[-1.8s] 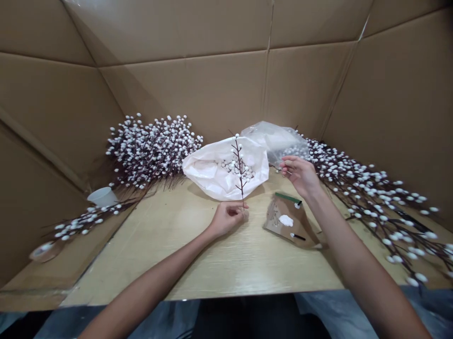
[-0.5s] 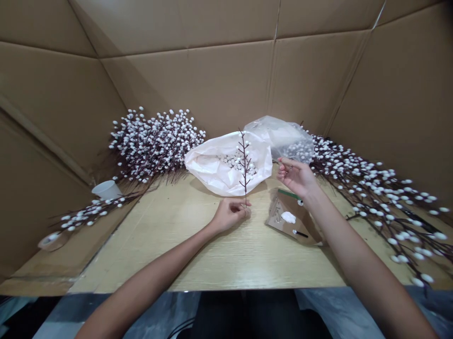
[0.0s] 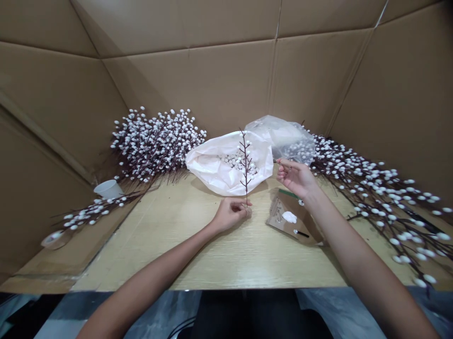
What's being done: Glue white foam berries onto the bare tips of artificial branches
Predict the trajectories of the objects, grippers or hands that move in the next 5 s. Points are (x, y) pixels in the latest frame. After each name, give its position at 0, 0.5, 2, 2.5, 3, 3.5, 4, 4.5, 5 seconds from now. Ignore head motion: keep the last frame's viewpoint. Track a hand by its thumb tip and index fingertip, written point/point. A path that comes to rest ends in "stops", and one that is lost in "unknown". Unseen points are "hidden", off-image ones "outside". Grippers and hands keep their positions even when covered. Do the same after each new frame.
right hand: (280, 162)/(279, 161) (278, 164)/(278, 162) (279, 164)/(276, 162) (278, 164)/(275, 163) (279, 167)/(276, 163) (281, 165)/(276, 162) (292, 156)/(284, 157) (329, 226)/(327, 224) (306, 235)/(304, 237)

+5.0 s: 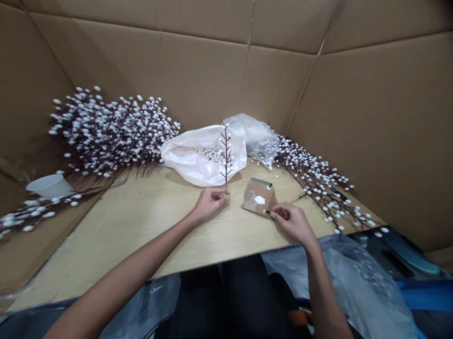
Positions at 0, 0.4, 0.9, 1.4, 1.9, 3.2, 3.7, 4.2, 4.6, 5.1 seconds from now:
small black glue applicator stick: (270, 213) (272, 208) (270, 198) (268, 200) (268, 201) (265, 169) (231, 164) (232, 170) stops
right hand: (272, 213)/(271, 215) (276, 210)/(275, 212) (276, 199)/(272, 199) (271, 200)/(268, 202) (270, 200)/(267, 203) (266, 171)/(265, 173) (234, 163)/(234, 165) (237, 170)/(234, 172) stops

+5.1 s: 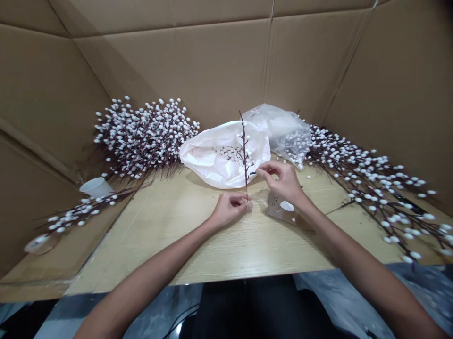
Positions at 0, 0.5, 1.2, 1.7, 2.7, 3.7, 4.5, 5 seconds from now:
brown artificial branch with white berries: (245, 155) (245, 155) (246, 156) (248, 157) (253, 158) (253, 158) (257, 159) (266, 162)
small black glue applicator stick: (253, 173) (253, 173) (268, 156) (277, 148) (274, 151) (276, 150) (300, 135) (294, 138)
left hand: (250, 206)/(253, 202) (250, 206)/(252, 202) (250, 207)/(252, 202) (252, 206)/(253, 204) (255, 209)/(255, 206) (254, 210)/(255, 207) (253, 213)/(255, 208) (254, 215)/(256, 211)
right hand: (260, 172)/(257, 174) (259, 172)/(256, 173) (272, 156)/(272, 158) (281, 149)/(280, 150) (277, 152)/(277, 154) (279, 151)/(279, 152) (306, 137)/(304, 137) (301, 142)/(297, 139)

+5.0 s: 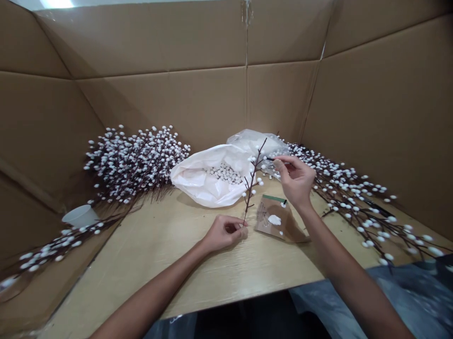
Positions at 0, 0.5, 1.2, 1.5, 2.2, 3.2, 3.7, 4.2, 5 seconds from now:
brown artificial branch with white berries: (253, 180) (253, 180) (253, 180) (253, 180) (261, 180) (262, 180) (262, 179) (258, 181) (256, 180)
small black glue applicator stick: (271, 159) (272, 159) (272, 159) (275, 157) (298, 147) (297, 147) (299, 147) (295, 150) (287, 232)
right hand: (277, 162)/(274, 160) (277, 162)/(275, 160) (276, 162)/(275, 161) (280, 159)/(280, 159) (302, 149)/(301, 148) (300, 150)/(299, 149) (304, 148)/(302, 148) (296, 152)/(296, 153) (294, 232)/(290, 234)

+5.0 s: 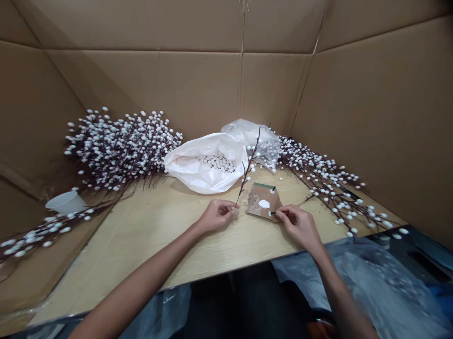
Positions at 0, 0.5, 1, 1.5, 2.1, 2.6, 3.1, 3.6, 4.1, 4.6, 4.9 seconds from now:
brown artificial branch with white berries: (248, 168) (239, 165) (234, 164) (221, 162) (255, 38) (256, 50) (258, 33) (248, 39) (242, 15) (216, 22) (209, 32)
left hand: (236, 213)/(240, 210) (240, 210)/(240, 207) (240, 209)/(240, 206) (236, 207)/(234, 215) (217, 178)/(220, 176) (208, 165)/(214, 161) unknown
right hand: (279, 213)/(276, 216) (281, 213)/(278, 214) (255, 194)/(253, 190) (225, 186)/(225, 188) (246, 110)/(250, 119) (250, 98)/(253, 102) (253, 92)/(255, 99) (254, 95)/(256, 105) (247, 94)/(252, 105) (240, 100)/(246, 108) (238, 105)/(244, 112)

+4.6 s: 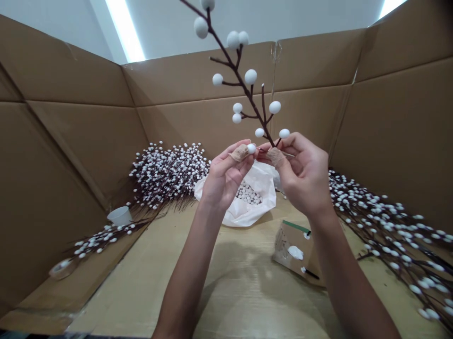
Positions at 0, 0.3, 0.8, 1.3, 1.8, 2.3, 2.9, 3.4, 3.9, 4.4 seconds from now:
brown artificial branch with white berries: (246, 91) (241, 98) (239, 104) (244, 104) (246, 103) (249, 103) (249, 102) (242, 98) (217, 123) (200, 139)
white foam berry: (251, 149) (252, 149) (254, 152) (258, 152) (259, 153) (262, 153) (263, 153) (256, 153) (231, 164) (219, 172)
left hand: (244, 150)/(248, 143) (246, 150)/(250, 146) (250, 150)/(251, 147) (257, 151)/(253, 150) (260, 149)/(254, 151) (262, 151)/(258, 150) (266, 155)/(261, 150) (253, 153)/(253, 146) (226, 142)/(231, 140) (216, 142)/(219, 144)
right hand: (266, 149)/(274, 154) (265, 152)/(271, 158) (264, 155)/(271, 162) (265, 154)/(276, 160) (265, 153)/(275, 159) (266, 152)/(279, 160) (265, 151)/(279, 159) (261, 154)/(269, 160) (236, 168)/(248, 172) (225, 178)/(234, 181)

